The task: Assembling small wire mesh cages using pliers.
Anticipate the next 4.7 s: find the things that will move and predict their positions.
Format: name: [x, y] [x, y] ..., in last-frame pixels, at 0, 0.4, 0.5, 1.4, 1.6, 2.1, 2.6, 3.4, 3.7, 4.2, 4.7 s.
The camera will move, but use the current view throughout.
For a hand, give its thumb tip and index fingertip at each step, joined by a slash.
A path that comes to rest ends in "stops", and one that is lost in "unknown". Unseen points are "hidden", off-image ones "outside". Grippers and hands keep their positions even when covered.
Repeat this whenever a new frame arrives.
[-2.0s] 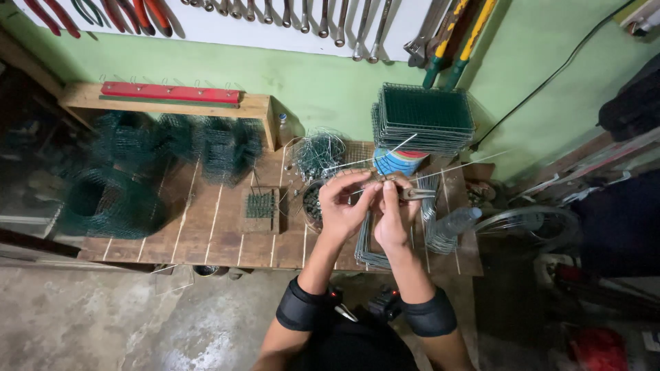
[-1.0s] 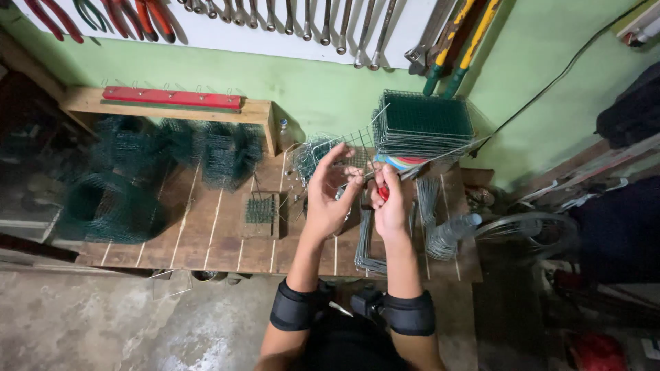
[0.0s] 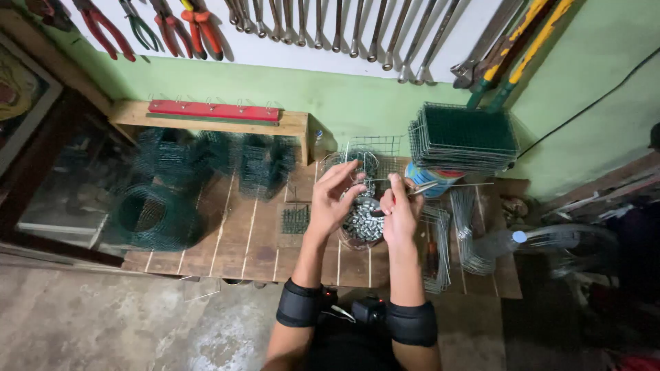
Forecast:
red-handled long-nose pliers: [415, 192] [403, 196] [402, 197] [403, 200] [402, 200] [400, 202] [401, 201] [398, 201] [395, 200] [390, 201] [389, 202]
small wire mesh panel with wire frame and long wire arm: [372, 161] [363, 163] [362, 164] [365, 163] [363, 164] [363, 166] [362, 166] [360, 166] [356, 169] [350, 170] [350, 170]
left hand: [362, 188]/[358, 162] [345, 189]/[343, 166] [344, 188]/[342, 165] [344, 185]/[328, 156] [343, 186]/[327, 157] [343, 187]/[326, 160] [344, 190]/[323, 154] [344, 190]/[321, 164] [336, 179]/[318, 156] [332, 175]/[308, 162] [331, 176]/[305, 163]
right hand: [394, 176]/[396, 185] [383, 181]/[382, 186] [384, 182]/[382, 187] [385, 183]/[382, 190] [385, 184]/[380, 189] [383, 184]/[381, 196] [384, 184]/[382, 193] [381, 184]/[378, 192] [378, 185]/[374, 189] [372, 187]/[368, 190] [372, 187]/[370, 192]

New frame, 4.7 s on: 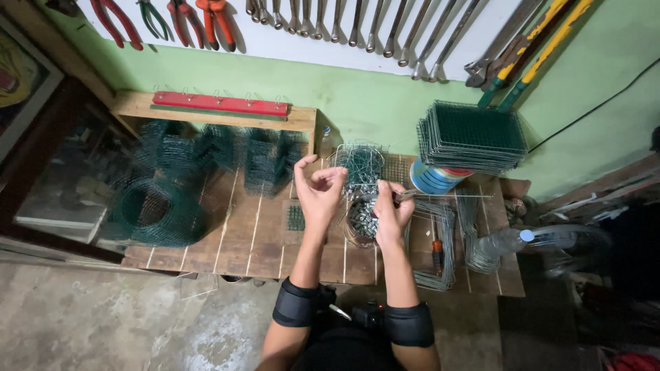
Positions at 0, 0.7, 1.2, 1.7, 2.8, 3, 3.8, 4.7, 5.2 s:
left hand: [343, 171]/[316, 157] [343, 172]/[326, 155] [340, 172]/[321, 150] [341, 174]/[317, 143] [355, 183]/[355, 168] [355, 186]/[356, 168] [362, 194]/[363, 167] [356, 191]/[356, 168] [355, 187]/[357, 173]

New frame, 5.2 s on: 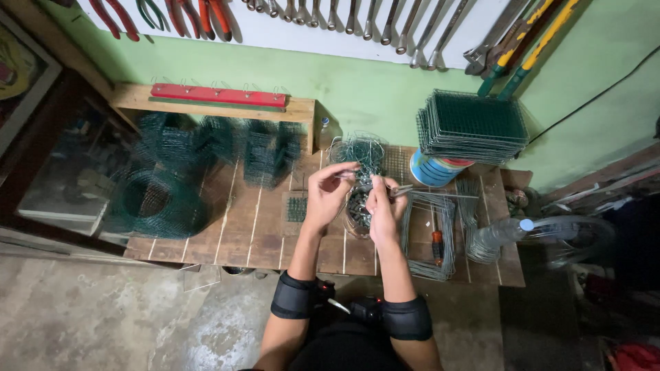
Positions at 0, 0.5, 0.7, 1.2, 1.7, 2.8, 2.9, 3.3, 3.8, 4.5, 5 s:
red-handled long-nose pliers: [395, 192] [393, 189] [392, 190] [389, 193] [386, 193] [392, 196] [392, 196] [397, 193] [406, 191] [410, 192] [416, 194]
small wire mesh panel with wire frame and long wire arm: [357, 159] [353, 160] [352, 160] [349, 160] [348, 161] [360, 182] [361, 182] [363, 176] [369, 172] [374, 169] [358, 158]
left hand: [352, 179]/[355, 164] [362, 188]/[362, 158] [362, 187]/[360, 159] [360, 181]/[360, 160] [357, 181]/[358, 162] [347, 168]/[359, 169] [346, 169]/[358, 169] [351, 171]/[361, 168] [356, 173]/[364, 166] [362, 179]/[358, 153] [340, 177]/[336, 154]
right hand: [377, 178]/[372, 183] [378, 177]/[373, 185] [377, 177]/[372, 181] [372, 180]/[369, 184] [370, 181]/[367, 184] [378, 186]/[371, 183] [379, 187]/[371, 183] [379, 184]/[378, 177] [388, 183]/[388, 176] [399, 183]/[405, 168] [403, 184]/[401, 177]

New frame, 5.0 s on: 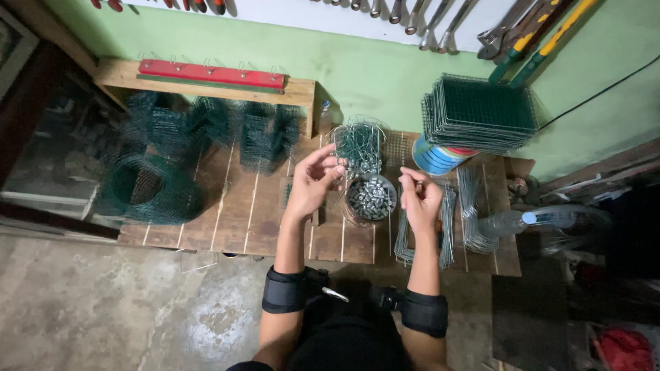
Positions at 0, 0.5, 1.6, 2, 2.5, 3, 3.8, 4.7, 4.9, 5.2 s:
red-handled long-nose pliers: [419, 188] [403, 191] [399, 185] [398, 187] [403, 188] [401, 188] [391, 189] [428, 191] [415, 187] [414, 188]
left hand: [340, 169]/[336, 145] [345, 175]/[340, 148] [346, 179]/[345, 150] [346, 175]/[345, 147] [345, 172]/[348, 145] [341, 169]/[348, 145] [351, 166]/[350, 139] [350, 168]/[337, 132] stops
right hand: [405, 177]/[403, 169] [385, 183]/[383, 179] [383, 182]/[386, 163] [382, 182]/[384, 162] [387, 183]/[389, 163] [384, 184]/[386, 162] [387, 193]/[372, 172] [414, 174]/[419, 178] [399, 176]/[402, 167] [398, 175]/[396, 173]

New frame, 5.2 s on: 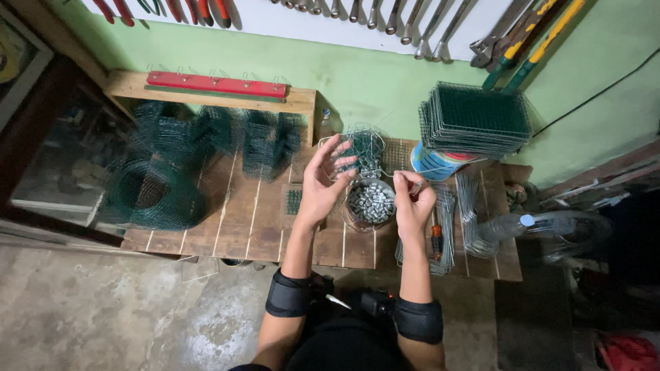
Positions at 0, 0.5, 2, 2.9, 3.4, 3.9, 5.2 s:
red-handled long-nose pliers: [415, 189] [391, 185] [391, 177] [387, 173] [387, 175] stops
left hand: [351, 173]/[338, 135] [347, 167]/[339, 142] [356, 173]/[355, 149] [358, 173]/[363, 153] [357, 174]/[362, 153] [356, 174]/[354, 149] [358, 175]/[359, 148]
right hand: [398, 176]/[397, 175] [381, 186]/[379, 181] [379, 176]/[392, 153] stops

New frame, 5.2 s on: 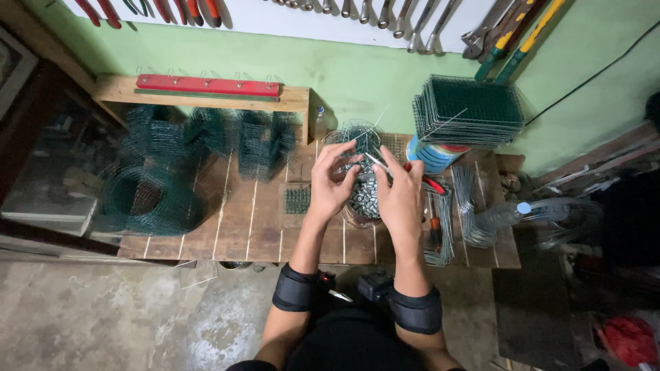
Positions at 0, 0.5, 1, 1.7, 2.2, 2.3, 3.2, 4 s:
left hand: [355, 168]/[354, 141] [357, 169]/[360, 145] [355, 169]/[360, 145] [352, 168]/[357, 144] [352, 167]/[336, 134] [352, 167]/[336, 134] [358, 169]/[354, 144] [363, 171]/[353, 138]
right hand: [376, 167]/[385, 147] [375, 166]/[386, 148] [375, 164]/[383, 148] [373, 162]/[381, 151] [371, 176]/[394, 151] [377, 168]/[389, 154] [366, 161]/[376, 159] [371, 164]/[379, 152]

